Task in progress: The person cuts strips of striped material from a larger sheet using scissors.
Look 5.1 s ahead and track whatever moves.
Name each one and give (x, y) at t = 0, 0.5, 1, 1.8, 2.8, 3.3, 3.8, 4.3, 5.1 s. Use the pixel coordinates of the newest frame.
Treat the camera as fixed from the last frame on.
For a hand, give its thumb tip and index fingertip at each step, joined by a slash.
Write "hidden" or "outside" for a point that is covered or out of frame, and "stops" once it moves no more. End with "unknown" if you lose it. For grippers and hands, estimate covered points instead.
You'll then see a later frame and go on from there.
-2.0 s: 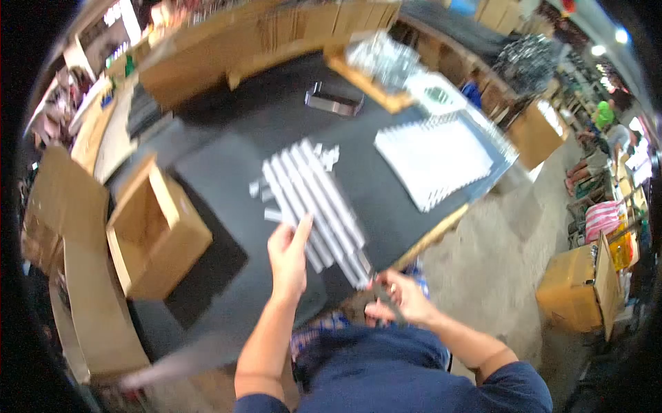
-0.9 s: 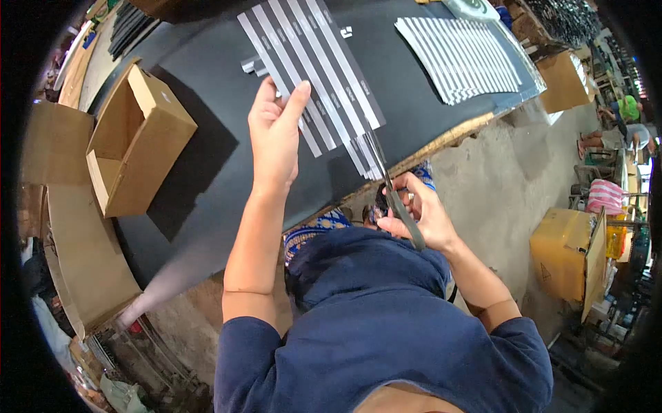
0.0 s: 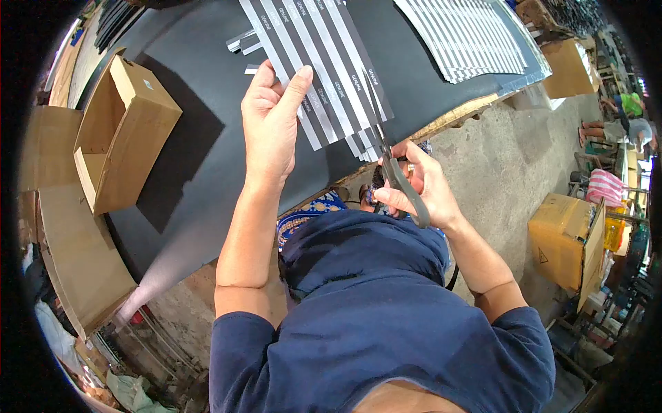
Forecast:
black and white striped label sheet: (320, 64) (319, 65) (319, 65) (317, 63) (306, 37) (307, 42) (309, 50) (308, 52) (320, 66)
large dark-handled scissors: (388, 155) (388, 153) (387, 153) (388, 150) (391, 151) (387, 144) (388, 141) stops
left hand: (307, 69)/(306, 57) (308, 71)/(304, 54) (308, 70)/(303, 54) (307, 69)/(302, 54) (299, 57)/(293, 40) (301, 62)/(300, 47) (302, 61)/(300, 46) (301, 63)/(300, 49) (315, 81)/(312, 64)
right hand: (377, 194)/(386, 161) (377, 194)/(384, 161) (377, 194)/(384, 161) (375, 189)/(389, 160) (376, 177)/(390, 157) stops

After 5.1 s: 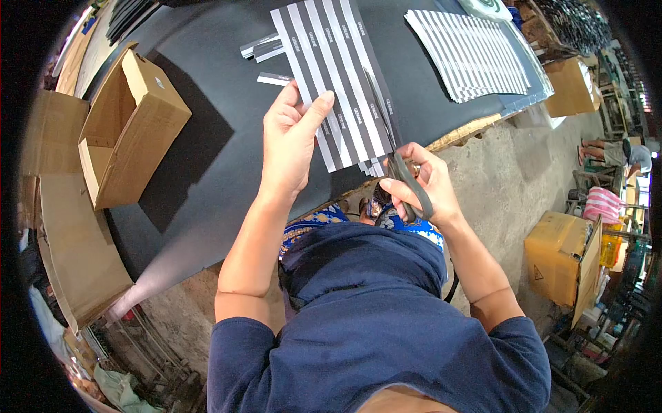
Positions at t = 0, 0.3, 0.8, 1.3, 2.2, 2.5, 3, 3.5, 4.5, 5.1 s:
black and white striped label sheet: (335, 81) (329, 81) (328, 80) (329, 82) (331, 85) (326, 91) (341, 111) (340, 116) (340, 120) (339, 121)
left hand: (330, 94)/(327, 78) (326, 94)/(324, 78) (325, 94)/(324, 79) (327, 95)/(326, 82) (328, 95)/(329, 82) (298, 66)/(310, 69) (324, 91)/(332, 94) (323, 98)/(330, 102) stops

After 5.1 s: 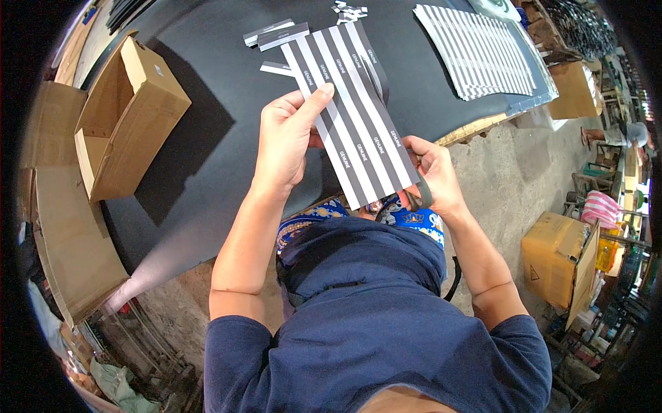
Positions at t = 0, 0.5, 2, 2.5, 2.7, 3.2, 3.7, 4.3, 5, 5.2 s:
large dark-handled scissors: (399, 142) (400, 143) (398, 132) (395, 130) (395, 130) (395, 130) (396, 129) (385, 108) (384, 109) (394, 128)
right hand: (395, 182)/(390, 156) (393, 178)/(391, 155) (385, 163)/(382, 141) (378, 160)/(378, 137) (379, 160)/(378, 136) (378, 160)/(376, 136) (370, 143)/(371, 126) (367, 139)/(368, 122) stops

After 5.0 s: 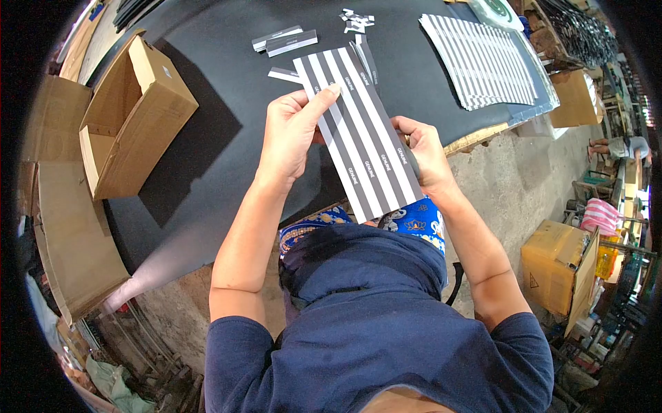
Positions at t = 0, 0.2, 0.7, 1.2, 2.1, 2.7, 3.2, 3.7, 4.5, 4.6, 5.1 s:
black and white striped label sheet: (358, 128) (355, 126) (346, 113) (358, 72) (377, 72) (377, 75) (376, 75) (374, 74) stops
large dark-handled scissors: (391, 119) (400, 138) (411, 107) (440, 133) (416, 170) stops
left hand: (335, 88)/(340, 101) (335, 89)/(340, 97) (328, 77)/(336, 89) (344, 83)/(348, 90) (363, 81)/(364, 86) (364, 82)/(366, 91) (363, 83)/(363, 89) (360, 81)/(362, 88) stops
right hand: (375, 145)/(375, 131) (374, 143)/(374, 130) (390, 133)/(392, 115) (416, 161)/(422, 138) (399, 208)/(406, 185) (402, 205)/(405, 181) (401, 204)/(408, 185) stops

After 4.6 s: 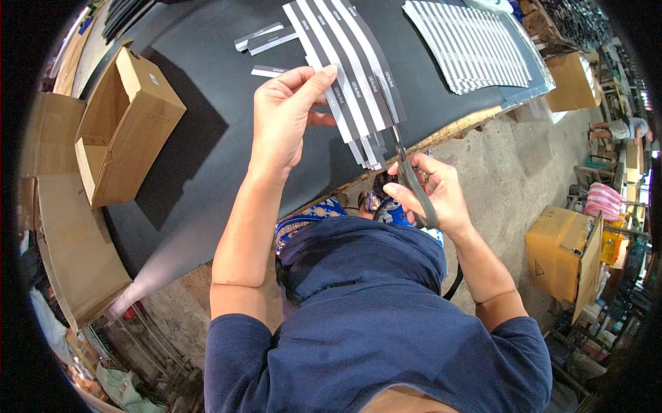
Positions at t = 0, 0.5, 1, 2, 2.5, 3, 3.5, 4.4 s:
black and white striped label sheet: (348, 62) (345, 63) (332, 70) (327, 79) (326, 80) (326, 82) (327, 82) (322, 85)
large dark-handled scissors: (401, 156) (401, 155) (397, 158) (393, 150) (393, 151) (393, 152) (391, 151) (386, 150)
left hand: (333, 71)/(337, 77) (331, 72)/(334, 77) (310, 57)/(318, 62) (310, 70)/(320, 79) (310, 70)/(319, 78) (311, 72)/(319, 76) (311, 69)/(321, 78) (305, 72)/(314, 76)
right hand: (388, 189)/(396, 176) (388, 189)/(395, 176) (387, 196)/(391, 178) (377, 181)/(381, 164) stops

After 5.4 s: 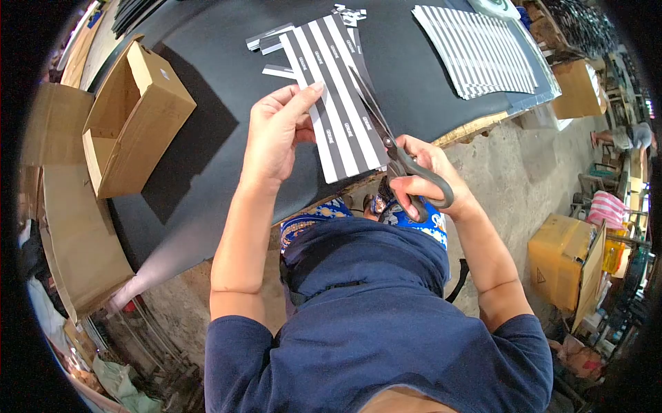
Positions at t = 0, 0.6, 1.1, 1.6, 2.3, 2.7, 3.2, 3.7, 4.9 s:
black and white striped label sheet: (334, 98) (346, 119) (351, 119) (350, 118) (350, 118) (350, 116) (349, 116) (345, 109) (355, 118)
large dark-handled scissors: (393, 148) (392, 146) (397, 146) (397, 144) (396, 145) (397, 145) (398, 145) (394, 142) (393, 126)
left hand: (318, 86)/(325, 95) (333, 105)/(337, 115) (334, 108)/(341, 114) unknown
right hand: (395, 185)/(383, 161) (382, 185)/(376, 165) (383, 191)/(377, 154) (383, 190)/(377, 153) (382, 190)/(381, 154) (382, 193)/(382, 154) (383, 187)/(382, 154) (385, 186)/(382, 159) (372, 151)/(373, 131)

